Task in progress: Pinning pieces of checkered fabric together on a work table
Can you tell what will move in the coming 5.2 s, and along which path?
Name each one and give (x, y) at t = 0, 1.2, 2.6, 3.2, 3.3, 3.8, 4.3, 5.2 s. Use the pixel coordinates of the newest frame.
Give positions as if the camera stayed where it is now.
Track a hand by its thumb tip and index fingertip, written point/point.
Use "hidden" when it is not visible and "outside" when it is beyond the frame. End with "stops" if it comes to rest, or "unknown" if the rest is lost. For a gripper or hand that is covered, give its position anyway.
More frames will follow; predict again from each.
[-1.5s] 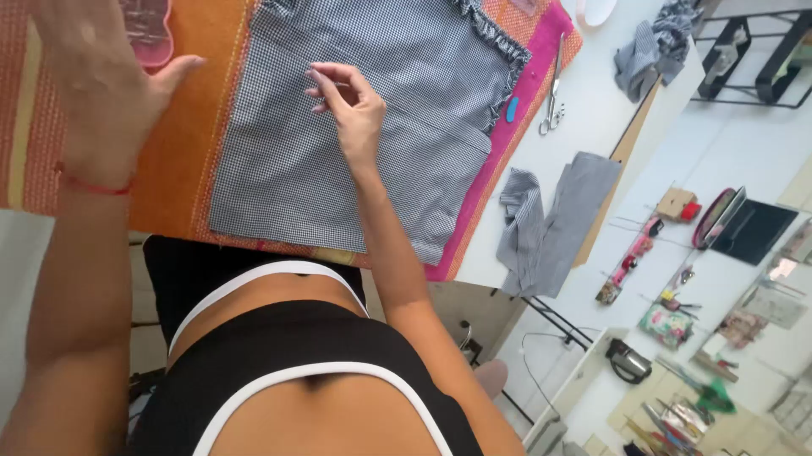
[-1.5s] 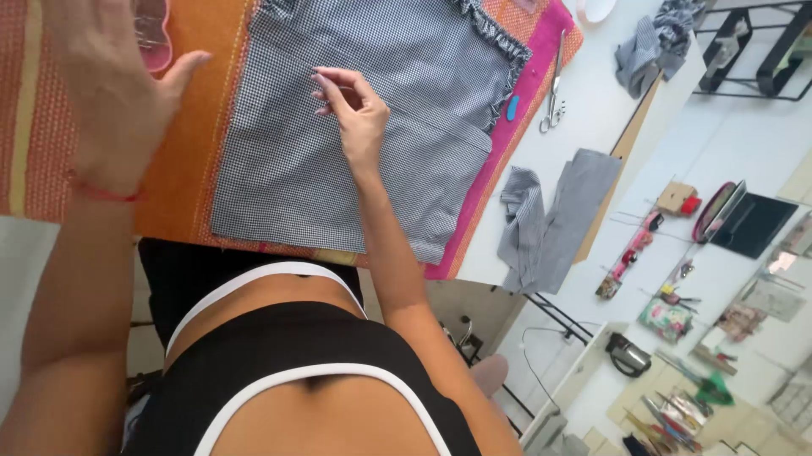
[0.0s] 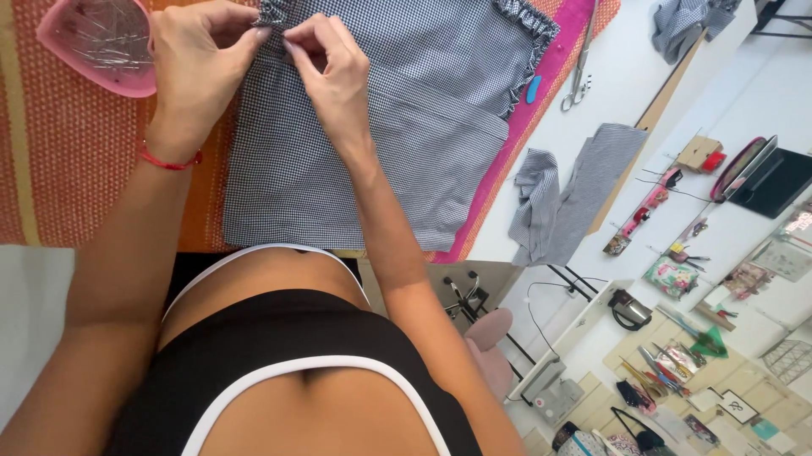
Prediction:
black-and-white checkered garment with ruffles: (374, 120) (374, 117) (373, 119) (371, 119) (372, 118) (366, 121) (377, 106) (355, 106)
left hand: (267, 28)/(265, 12) (266, 29)/(254, 21) (263, 25)/outside (259, 35)/(239, 20) (262, 34)/(237, 17) (267, 57)/(250, 38) (241, 60)/(228, 81) outside
right hand: (285, 42)/(287, 41) (293, 45)/(290, 35) (284, 45)/(282, 36) (288, 45)/(288, 26) (288, 46)/(290, 25) (258, 15)/outside (207, 31)/outside (286, 51)/(259, 16)

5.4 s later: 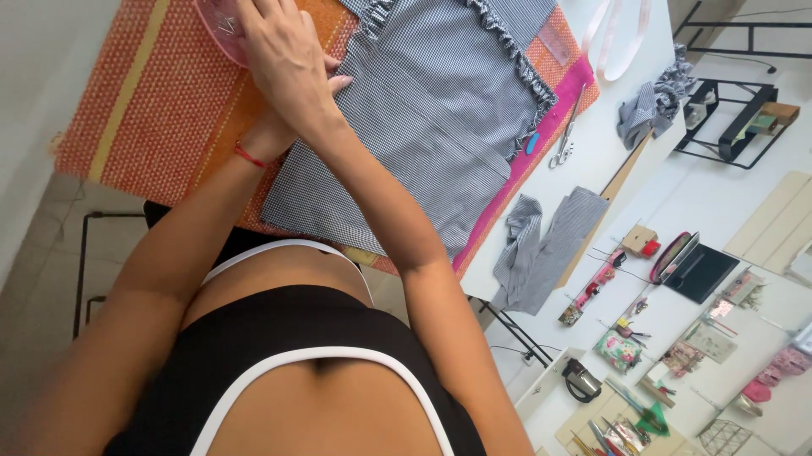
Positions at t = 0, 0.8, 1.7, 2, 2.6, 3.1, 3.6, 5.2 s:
black-and-white checkered garment with ruffles: (414, 136) (414, 144) (405, 152) (410, 153) stops
left hand: (101, 66)/(102, 91) (306, 73)/(308, 87) (339, 87)/(334, 82) (337, 89)/(330, 84) (340, 89)/(334, 85) (342, 86)/(340, 83) (336, 84)/(326, 71) (331, 85)/(323, 68)
right hand: (303, 52)/(316, 34) (269, 10)/(274, 16) (357, 99)/(355, 102) (359, 100)/(358, 107) (352, 103)/(356, 111) (345, 98)/(350, 107) (353, 101)/(352, 102) (349, 98)/(347, 99)

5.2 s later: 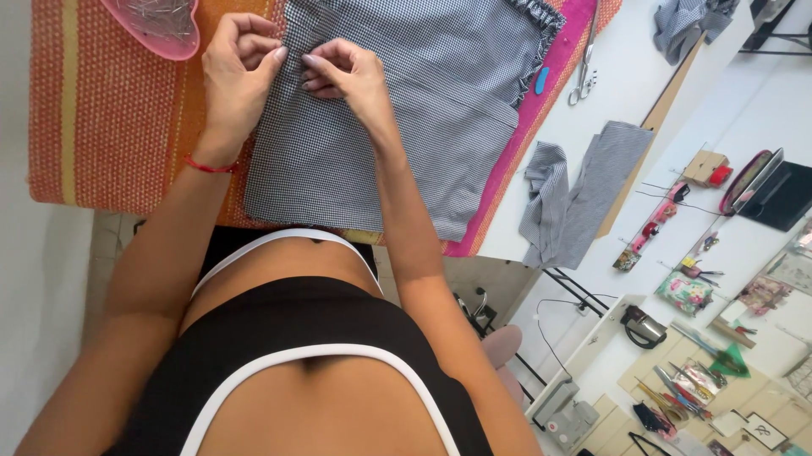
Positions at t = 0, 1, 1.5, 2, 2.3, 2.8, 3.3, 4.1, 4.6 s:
black-and-white checkered garment with ruffles: (391, 110) (390, 90) (393, 95) (394, 106) (380, 111) (378, 110) (378, 114) (385, 116) (389, 114)
pink heart-shaped pin dish: (155, 15) (155, 15) (155, 5) (162, 22) (171, 42) stops
metal sewing pin: hidden hidden hidden hidden hidden hidden (330, 95) (285, 85) (288, 85)
left hand: (284, 49)/(270, 31) (282, 74)/(270, 90) (282, 77)/(265, 95) (288, 84)/(265, 103) (289, 91)/(278, 86) (285, 101)/(253, 85) (291, 91)/(261, 82) (279, 85)/(262, 69) (278, 84)/(271, 81)

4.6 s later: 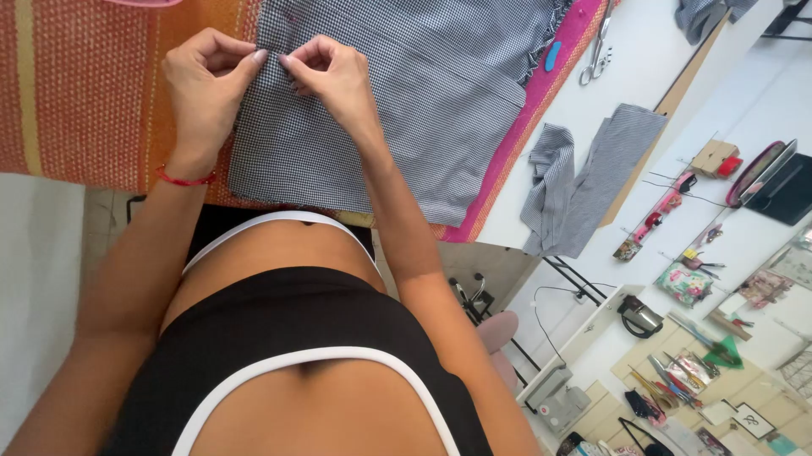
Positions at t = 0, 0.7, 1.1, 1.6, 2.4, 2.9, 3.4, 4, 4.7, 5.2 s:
black-and-white checkered garment with ruffles: (387, 91) (388, 90) (385, 90) (376, 92) (373, 84) (363, 97) (366, 95) (366, 87) (368, 89) (369, 94)
left hand: (266, 53)/(258, 51) (260, 50)/(239, 26) (258, 49)/(242, 33) (254, 48)/(232, 31) (267, 116)/(257, 110) (265, 104)/(236, 84) (269, 74)/(248, 72) (242, 77)/(249, 72) (255, 73)/(249, 77) (251, 73)/(245, 76)
right hand: (281, 59)/(288, 69) (285, 61)/(283, 59) (284, 57)/(283, 57) (278, 58)/(290, 50) (159, 20)/(175, 19) (260, 130)/(259, 104) (277, 85)/(282, 80) (274, 84)/(273, 83) (272, 81)/(278, 86) (281, 81)/(284, 86)

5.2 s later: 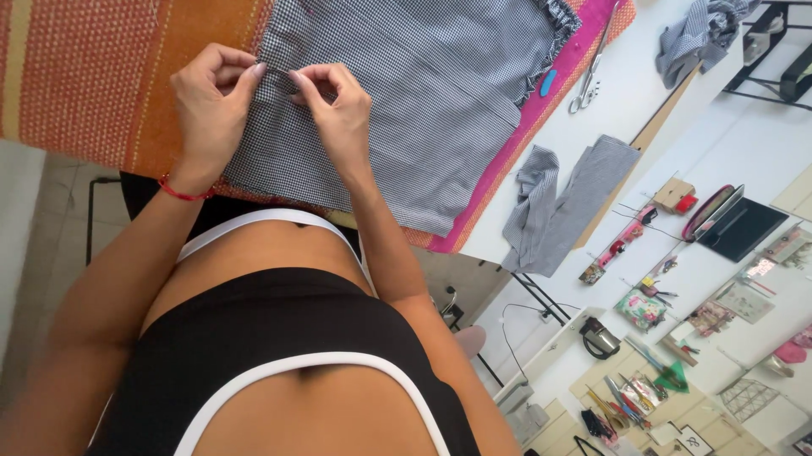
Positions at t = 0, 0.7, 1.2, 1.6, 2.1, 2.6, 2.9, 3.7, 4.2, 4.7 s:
metal sewing pin: (282, 71) (218, 49) (206, 37) (232, 109) (257, 125) (245, 136) (255, 132) (279, 67) stops
left hand: (262, 63)/(255, 65) (184, 32)/(141, 27) (151, 21)/(142, 33) (234, 108)/(225, 110) (254, 127)/(248, 127) (247, 122)/(233, 130) (250, 115)/(237, 118) (268, 63)/(261, 54) (263, 68)/(258, 63) (267, 67)/(260, 64)
right hand: (293, 74)/(295, 80) (222, 51)/(232, 49) (217, 54)/(212, 36) (231, 125)/(225, 108) (262, 133)/(256, 132) (248, 146)/(245, 142) (266, 134)/(263, 133) (286, 72)/(286, 79) (277, 73)/(286, 86) (279, 73)/(285, 85)

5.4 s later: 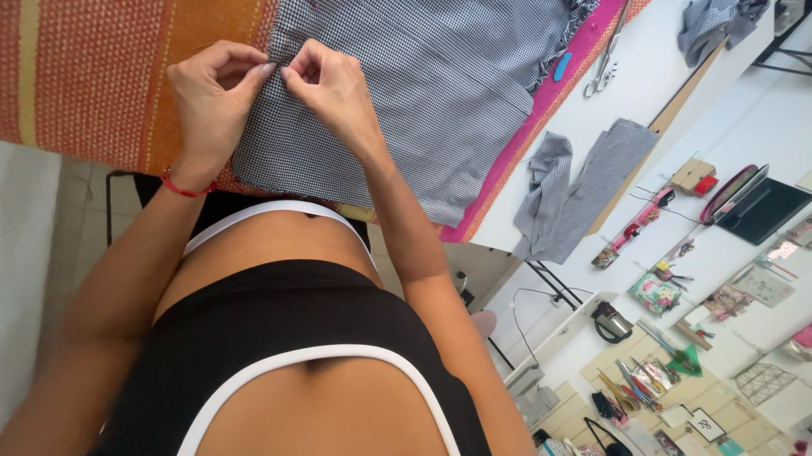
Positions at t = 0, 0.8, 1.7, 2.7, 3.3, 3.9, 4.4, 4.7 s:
left hand: (274, 63)/(269, 60) (270, 60)/(261, 58) (268, 62)/(255, 48) (269, 62)/(251, 50) (271, 64)/(253, 53) (264, 62)/(253, 50) (270, 88)/(258, 88) (287, 108)/(269, 79)
right hand: (286, 71)/(293, 84) (283, 72)/(289, 78) (289, 71)/(291, 72) (290, 74)/(291, 76) (289, 71)/(289, 74) (281, 54)/(280, 52) unknown

